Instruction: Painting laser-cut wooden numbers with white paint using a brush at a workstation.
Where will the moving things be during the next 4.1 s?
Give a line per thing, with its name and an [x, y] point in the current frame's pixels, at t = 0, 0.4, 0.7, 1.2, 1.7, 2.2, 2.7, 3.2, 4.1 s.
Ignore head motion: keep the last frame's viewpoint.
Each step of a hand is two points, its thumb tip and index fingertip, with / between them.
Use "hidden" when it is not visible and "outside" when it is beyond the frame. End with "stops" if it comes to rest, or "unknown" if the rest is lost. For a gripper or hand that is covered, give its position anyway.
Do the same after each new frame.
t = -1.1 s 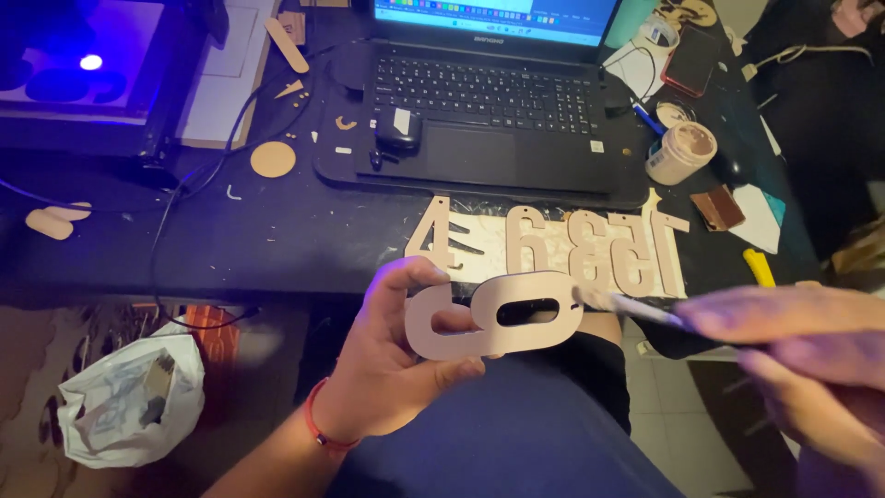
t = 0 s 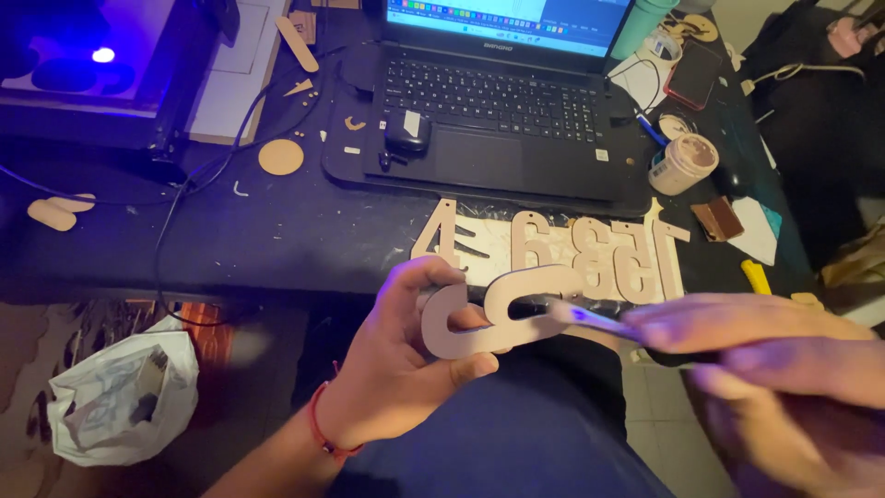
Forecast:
black-handled paintbrush: [698, 354] [721, 335] [682, 331] [720, 293] [738, 301] [764, 325] [763, 313] [660, 385] [678, 406]
left hand: [487, 367]/[455, 284] [494, 375]/[469, 290] [488, 369]/[460, 281] [489, 369]/[459, 283] [487, 368]/[446, 277] [479, 365]/[442, 274] [478, 364]/[439, 275] [497, 358]/[465, 276] [494, 368]/[451, 282]
right hand: [709, 375]/[731, 371] [656, 334]/[685, 314] [726, 360]/[748, 353] [693, 295]/[730, 285] [720, 311]/[758, 300] [755, 331]/[784, 325] [757, 316]/[785, 305] [632, 378]/[648, 376] [654, 410]/[695, 432]

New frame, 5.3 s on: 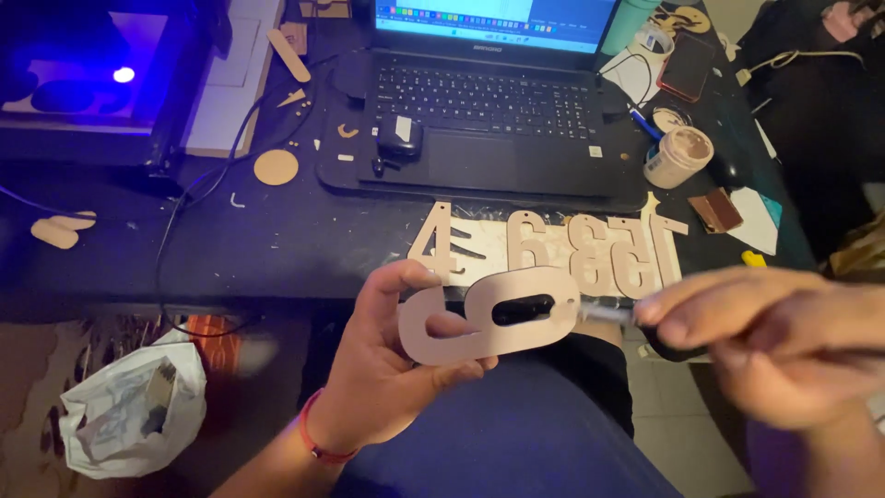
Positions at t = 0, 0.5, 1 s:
wooden number nine: [488, 314] [367, 276] [478, 234]
black-handled paintbrush: [705, 336] [717, 359] [722, 369]
left hand: [477, 371]/[433, 288] [383, 315]/[328, 270] [495, 266]/[454, 230]

